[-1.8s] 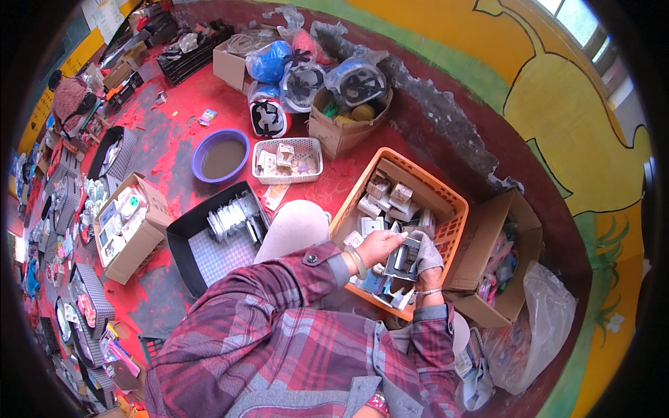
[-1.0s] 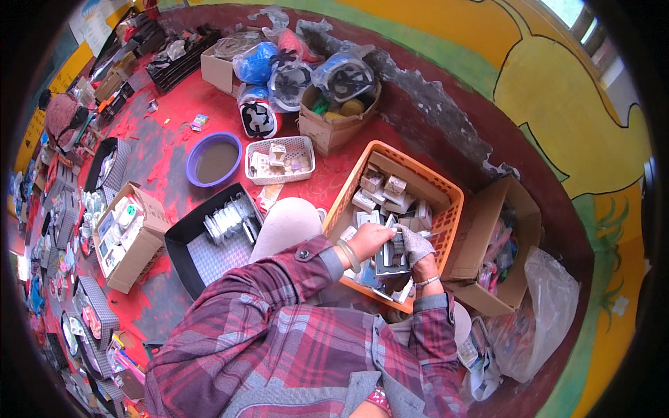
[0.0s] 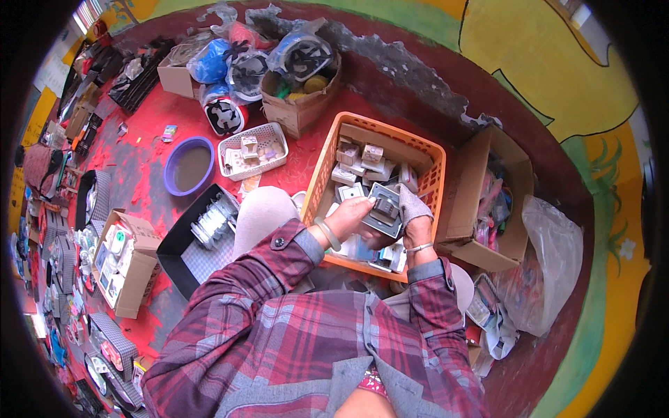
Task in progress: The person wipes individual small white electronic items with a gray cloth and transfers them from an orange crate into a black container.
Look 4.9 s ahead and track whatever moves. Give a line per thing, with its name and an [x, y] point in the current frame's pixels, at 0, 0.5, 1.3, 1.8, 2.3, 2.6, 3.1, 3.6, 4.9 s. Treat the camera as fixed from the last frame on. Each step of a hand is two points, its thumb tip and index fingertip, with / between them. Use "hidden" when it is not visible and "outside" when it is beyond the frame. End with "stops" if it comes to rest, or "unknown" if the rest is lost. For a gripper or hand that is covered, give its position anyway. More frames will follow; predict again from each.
gray cloth: [413, 206] [410, 214] [406, 236] [411, 243] [407, 243] [407, 244] [414, 227] [438, 226] [451, 229]
gray square wall switch: [384, 210] [334, 157] [232, 243] [233, 239] [231, 236] [233, 236] hidden hidden hidden
left hand: [370, 200]/[379, 206] [312, 157]/[331, 156] [232, 246]/[232, 252] [237, 241]/[238, 245] [233, 239]/[236, 242] [236, 238]/[235, 241] [228, 235]/[224, 239] [324, 113]/[327, 109] [350, 196]/[328, 188]
right hand: [404, 191]/[397, 186] [433, 188]/[425, 182] [412, 210]/[403, 209] [418, 221]/[412, 219] [413, 221]/[406, 219] [413, 222]/[406, 222] [428, 203]/[419, 194] [463, 197]/[450, 190] [467, 203]/[452, 206]

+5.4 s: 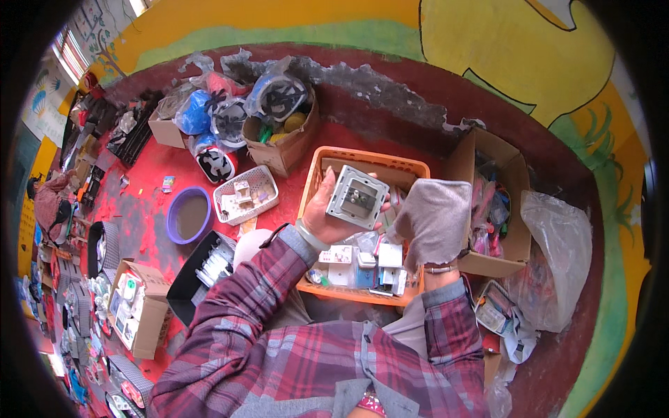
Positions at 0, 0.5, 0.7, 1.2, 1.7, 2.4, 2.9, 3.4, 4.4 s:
gray cloth: [436, 216] [397, 230] [396, 235] [401, 230] [396, 235] [416, 219] [401, 228] [394, 230] [395, 238]
white square wall switch: [358, 198] [362, 234] [364, 245] [363, 233] [366, 254] [357, 220] [363, 233] [361, 228] [361, 226]
left hand: [328, 167]/[377, 176] [355, 201]/[385, 214] [360, 211]/[385, 230] [358, 202]/[384, 214] [366, 218]/[386, 235] [343, 189]/[378, 202] [360, 203]/[376, 218] [356, 204]/[368, 211] [358, 204]/[369, 213]
right hand: [408, 209]/[422, 188] [372, 237]/[371, 207] [372, 252]/[367, 219] [375, 256]/[367, 212] [373, 242]/[369, 222] [391, 240]/[403, 201] [384, 237]/[377, 205] [375, 224]/[373, 204] [373, 230]/[377, 214]

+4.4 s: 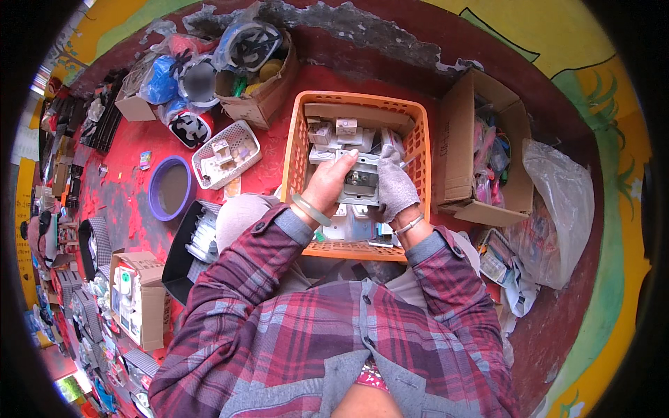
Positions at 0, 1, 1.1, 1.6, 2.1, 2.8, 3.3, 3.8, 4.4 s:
gray cloth: [395, 187] [398, 185] [396, 186] [401, 178] [384, 191] [399, 177] [386, 180] [399, 178] [413, 169]
white square wall switch: [359, 178] [357, 175] [356, 175] [344, 159] [347, 160] [358, 167] [346, 151] [367, 177] [359, 166]
left hand: [353, 153]/[366, 162] [351, 149]/[363, 161] [350, 149]/[362, 161] [332, 134]/[348, 139] [330, 136]/[347, 140] [342, 145]/[357, 151] [328, 137]/[343, 140] [352, 161]/[355, 174] [339, 145]/[355, 150]
right hand: [370, 180]/[373, 161] [383, 174]/[383, 152] [383, 173]/[384, 152] [377, 180]/[383, 157] [362, 173]/[360, 160] [383, 152]/[373, 144] [373, 172]/[376, 156] [389, 163]/[391, 146] [402, 144]/[399, 142]

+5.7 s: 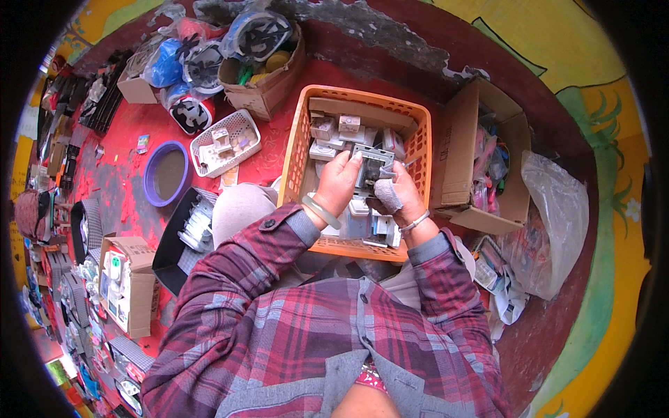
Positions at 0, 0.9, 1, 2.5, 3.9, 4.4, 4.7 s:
gray cloth: [387, 194] [398, 173] [400, 172] [356, 181] [434, 167] [375, 182] [385, 176]
white square wall switch: [372, 171] [377, 164] [378, 163] [361, 161] [351, 145] [376, 160] [391, 155]
left hand: [357, 155]/[360, 166] [361, 158]/[371, 156] [358, 156]/[372, 157] [344, 149]/[357, 151] [325, 131]/[351, 128] [355, 151]/[366, 163] [362, 156]/[369, 166]
right hand: [374, 178]/[375, 163] [388, 164]/[386, 153] [394, 161]/[389, 153] [364, 188]/[362, 176] [466, 153]/[439, 142] [400, 160]/[379, 158] [416, 159]/[402, 152]

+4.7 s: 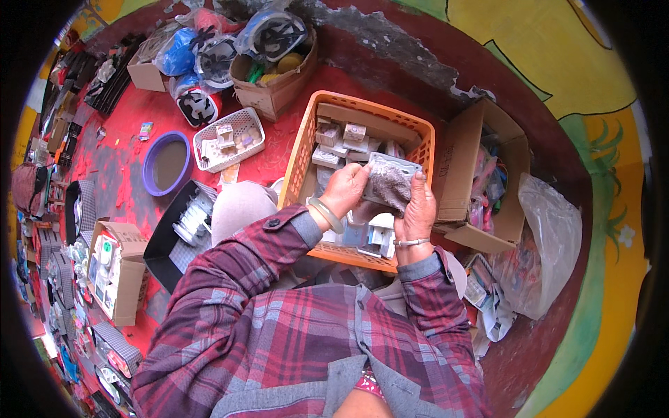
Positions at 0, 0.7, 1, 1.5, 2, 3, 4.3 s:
gray cloth: [388, 187] [432, 185] [390, 173] [388, 186] [422, 182] [420, 177] [391, 168]
white square wall switch: [394, 167] [367, 172] [356, 175] [370, 203] [357, 161] [363, 172] [367, 177]
left hand: [367, 165]/[371, 176] [345, 143]/[382, 149] [351, 154]/[381, 160] [372, 175]/[394, 180] [338, 134]/[373, 139] [345, 143]/[379, 150] [353, 149]/[379, 153]
right hand: [419, 173]/[406, 165] [478, 174]/[456, 160] [356, 206]/[356, 174] [391, 178]/[397, 154] [465, 168]/[445, 157] [455, 168]/[443, 151] [395, 167]/[389, 160]

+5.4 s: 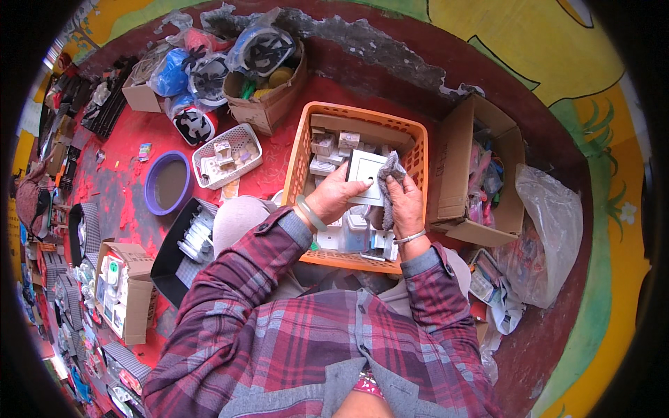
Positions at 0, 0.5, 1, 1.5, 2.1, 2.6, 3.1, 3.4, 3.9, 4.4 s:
gray cloth: [390, 183] [384, 180] [404, 188] [388, 195] [398, 181] [378, 171] [408, 191] [384, 178] [371, 202] [391, 224]
white square wall switch: [368, 179] [373, 208] [378, 186] [366, 173] [374, 180] [370, 187] [368, 186] [369, 192] [350, 165] [168, 225]
left hand: [368, 182]/[375, 165] [374, 208]/[382, 194] [363, 173]/[370, 164] [370, 185]/[371, 163] [373, 196]/[380, 170] [368, 195]/[375, 176] [366, 190]/[375, 175] [357, 166]/[382, 176] [329, 144]/[358, 145] [173, 233]/[170, 214]
right hand: [387, 177]/[386, 165] [384, 188]/[380, 172] [401, 176]/[397, 166] [391, 179]/[391, 169] [396, 175]/[400, 155] [384, 182]/[386, 165] [420, 169]/[420, 159] [387, 181]/[390, 168] [385, 192]/[381, 183] [393, 208]/[392, 201]

